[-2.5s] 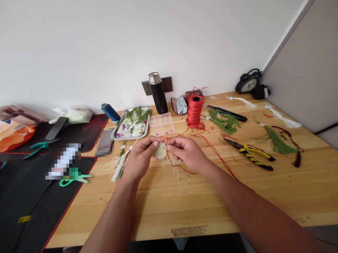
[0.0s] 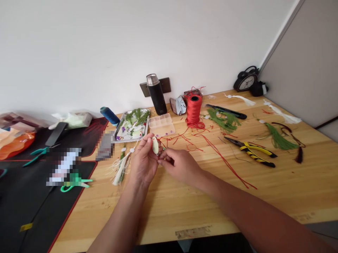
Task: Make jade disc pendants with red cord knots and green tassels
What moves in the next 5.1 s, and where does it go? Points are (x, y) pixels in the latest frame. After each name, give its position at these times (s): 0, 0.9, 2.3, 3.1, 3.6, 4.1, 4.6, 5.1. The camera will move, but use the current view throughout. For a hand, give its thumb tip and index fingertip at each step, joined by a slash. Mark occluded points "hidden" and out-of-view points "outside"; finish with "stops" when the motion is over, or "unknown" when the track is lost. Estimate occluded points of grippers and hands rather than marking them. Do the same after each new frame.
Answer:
pale jade disc: (155, 145) (156, 146) (161, 152) (150, 149) (153, 154) (157, 159) (160, 163) (157, 155)
short red cord: (161, 152) (161, 144) (164, 149) (161, 146) (163, 139) (164, 141) (167, 150) (166, 149)
left hand: (155, 138)/(152, 135) (153, 137)/(153, 135) (162, 142)/(162, 141) (153, 139)/(152, 137) (160, 145)/(158, 143) (160, 150)/(161, 152) (165, 154)/(166, 156) (164, 158)/(164, 157)
right hand: (159, 162)/(160, 162) (164, 153)/(166, 156) (165, 152)/(166, 155) (167, 147)/(168, 147) (171, 144)/(172, 143) stops

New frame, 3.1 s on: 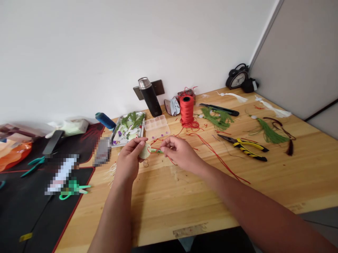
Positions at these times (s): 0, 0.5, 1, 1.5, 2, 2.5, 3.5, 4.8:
pale jade disc: (144, 152) (148, 156) (153, 161) (155, 164) (153, 157) (148, 157) (139, 158) (134, 161)
short red cord: (155, 148) (157, 141) (159, 142) (162, 152) (161, 151) (157, 148) (153, 148) (154, 155)
left hand: (146, 141)/(146, 140) (154, 147)/(153, 145) (155, 152)/(157, 154) (160, 155)/(161, 157) (160, 159)/(160, 158) (148, 148)/(148, 155) (146, 148)/(144, 152) (144, 152)/(140, 157)
right hand: (161, 148)/(162, 148) (165, 145)/(165, 144) (166, 147)/(166, 147) (165, 149)/(165, 148) (165, 147)/(166, 146) (166, 145)/(167, 144) (164, 148)/(166, 147) (172, 152)/(169, 152)

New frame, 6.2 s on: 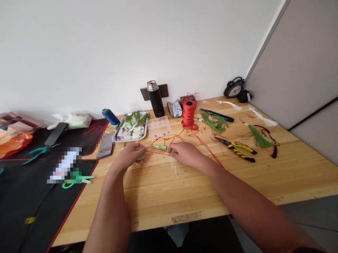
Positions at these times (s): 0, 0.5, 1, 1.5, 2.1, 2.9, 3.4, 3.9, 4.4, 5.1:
pale jade disc: (140, 155) (138, 155) (138, 156) (138, 156) (139, 156) (136, 155) (138, 156) (152, 152) (152, 158) (152, 157)
left hand: (151, 149)/(145, 154) (148, 149)/(144, 154) (148, 149)/(144, 153) (149, 149)/(144, 153) (149, 149)/(144, 154) (146, 149)/(143, 153) (148, 150)/(144, 154) (162, 150)/(159, 154) (160, 147)/(159, 154) (162, 154)/(160, 158)
right hand: (172, 153)/(168, 155) (173, 153)/(168, 154) (168, 154)/(168, 154) (168, 154)/(169, 155) (169, 154)/(169, 155) (171, 152)/(169, 155) (170, 152)/(169, 153) (156, 161)/(154, 147) (162, 149)/(160, 149) (163, 150)/(159, 148)

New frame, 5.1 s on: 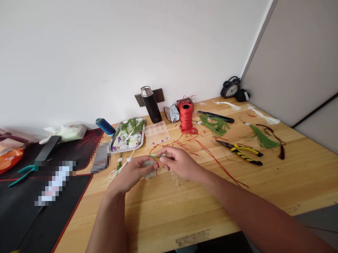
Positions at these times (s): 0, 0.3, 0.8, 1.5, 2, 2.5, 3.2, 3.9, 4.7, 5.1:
pale jade disc: (149, 169) (150, 167) (146, 166) (144, 166) (143, 164) (146, 166) (138, 161) (140, 164) (148, 161) (151, 161)
left hand: (160, 165)/(158, 169) (159, 163)/(158, 168) (155, 162)/(154, 167) (154, 159)/(152, 164) (152, 158)/(151, 162) (157, 163)/(156, 167) (148, 157)/(147, 162) (149, 162)/(149, 165) (159, 160)/(157, 162) (163, 160)/(159, 162)
right hand: (161, 159)/(157, 158) (160, 159)/(155, 157) (163, 154)/(157, 154) (157, 162)/(157, 160) (159, 161)/(158, 163) (161, 156)/(160, 159) (160, 159)/(163, 166) (160, 163)/(156, 166) (159, 158)/(161, 165) (161, 159)/(164, 165)

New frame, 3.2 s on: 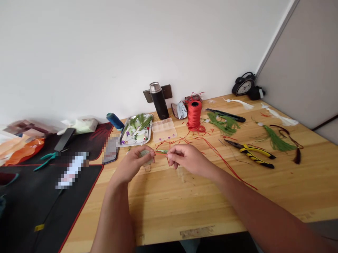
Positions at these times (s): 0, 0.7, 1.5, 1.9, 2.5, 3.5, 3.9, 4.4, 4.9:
pale jade disc: (146, 156) (148, 158) (156, 157) (159, 156) (159, 155) (158, 155) (157, 155) (155, 156) (155, 161)
short red cord: (163, 153) (163, 161) (168, 158) (170, 157) (172, 156) (170, 156) (168, 152) stops
left hand: (156, 152)/(155, 157) (157, 157)/(156, 160) (167, 156)/(165, 158) (171, 156)/(166, 158) (172, 155)/(170, 150) (170, 154)/(166, 155) (169, 151)/(165, 155) (166, 152)/(161, 157) (166, 153)/(162, 158)
right hand: (167, 155)/(170, 162) (167, 159)/(163, 162) (166, 155)/(168, 161) (168, 155)/(171, 162) (169, 156)/(172, 161) (167, 154)/(169, 160) (168, 151)/(170, 159) (170, 151)/(171, 154) (169, 155)/(169, 156)

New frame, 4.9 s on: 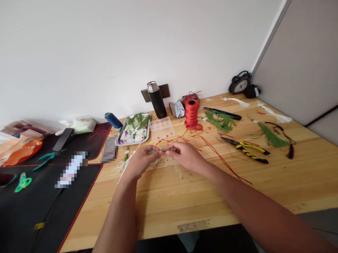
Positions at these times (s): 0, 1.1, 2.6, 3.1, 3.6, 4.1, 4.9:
pale jade disc: (153, 158) (154, 160) (163, 162) (161, 158) (158, 156) (159, 157) (156, 154)
left hand: (164, 151)/(160, 155) (165, 152)/(161, 156) (174, 157)/(169, 160) (170, 150)/(166, 153) (166, 147)/(162, 150) (166, 147)/(162, 149) (161, 143)/(157, 146)
right hand: (166, 152)/(166, 153) (167, 149)/(167, 152) (170, 148)/(168, 151) (166, 153)/(167, 158) (164, 155)/(168, 161) (163, 158)/(166, 162) (163, 160)/(166, 165)

